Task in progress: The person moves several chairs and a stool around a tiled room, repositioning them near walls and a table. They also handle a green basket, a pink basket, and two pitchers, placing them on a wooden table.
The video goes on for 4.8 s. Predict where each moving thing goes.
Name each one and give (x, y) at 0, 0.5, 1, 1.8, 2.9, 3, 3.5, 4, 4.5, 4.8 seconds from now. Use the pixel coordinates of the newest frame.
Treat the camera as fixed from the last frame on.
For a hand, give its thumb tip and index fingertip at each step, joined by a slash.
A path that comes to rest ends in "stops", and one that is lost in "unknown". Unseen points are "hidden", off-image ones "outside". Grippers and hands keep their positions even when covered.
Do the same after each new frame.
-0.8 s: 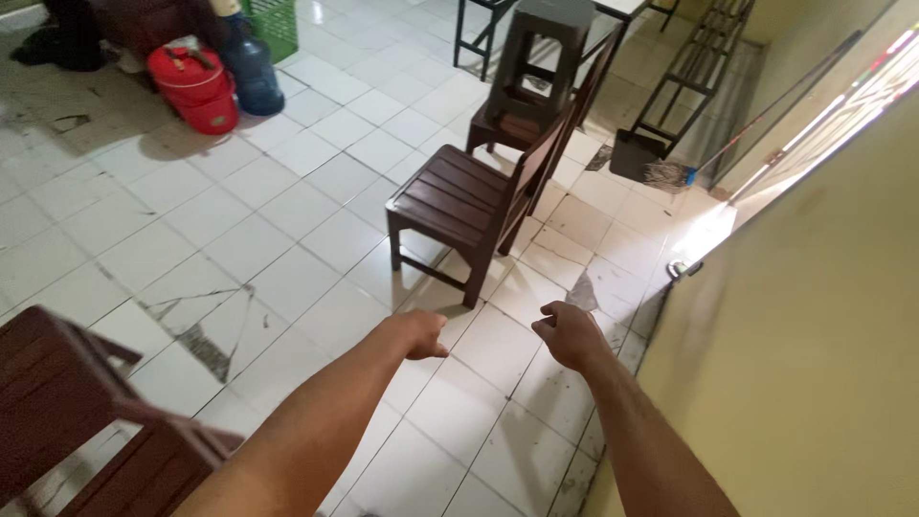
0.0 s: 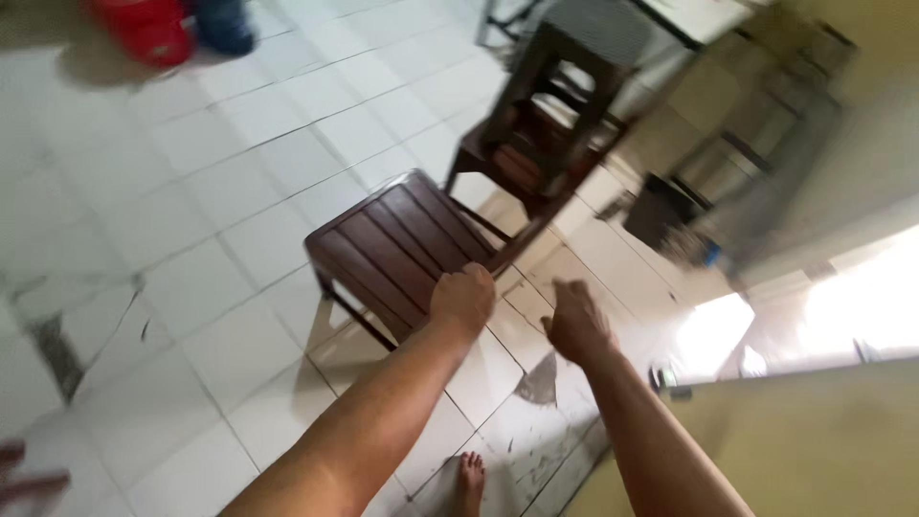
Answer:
brown wooden chair with slatted seat: (416, 258) (423, 216) (365, 242) (246, 240) (174, 389) (175, 394) (137, 422) (161, 420) (149, 413) (132, 397)
left hand: (471, 300)/(469, 280) (464, 246)/(459, 242) (353, 296)/(350, 297) (324, 296)/(256, 304) (76, 515)/(52, 514) outside outside outside outside outside
right hand: (549, 321)/(556, 282) (513, 212)/(518, 199) (427, 270)/(431, 264) (169, 327)/(176, 318) outside outside outside outside outside outside

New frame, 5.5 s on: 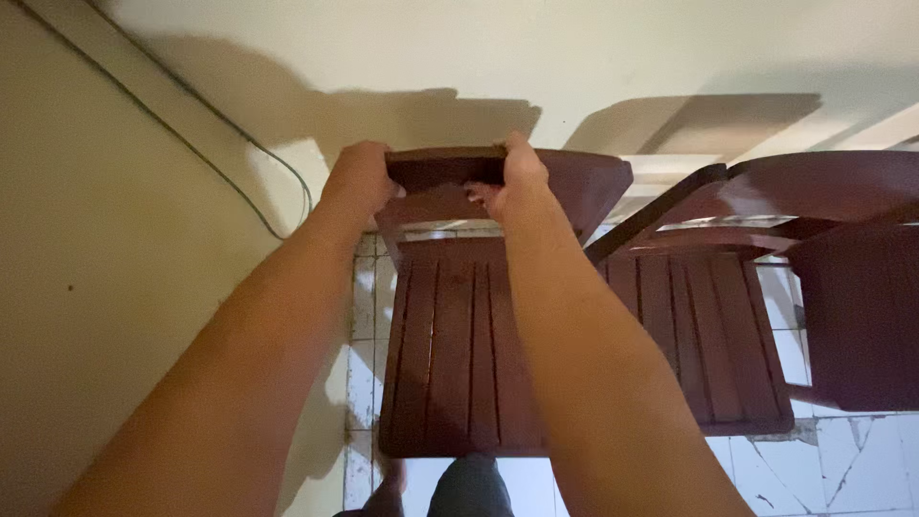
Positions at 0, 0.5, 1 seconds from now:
brown wooden chair with slatted seat: (477, 299) (431, 256) (398, 186)
left hand: (404, 194)/(397, 166) (365, 157)/(357, 132) (336, 63)/(330, 55)
right hand: (505, 137)/(500, 150) (467, 103)/(463, 118) (439, 56)/(454, 93)

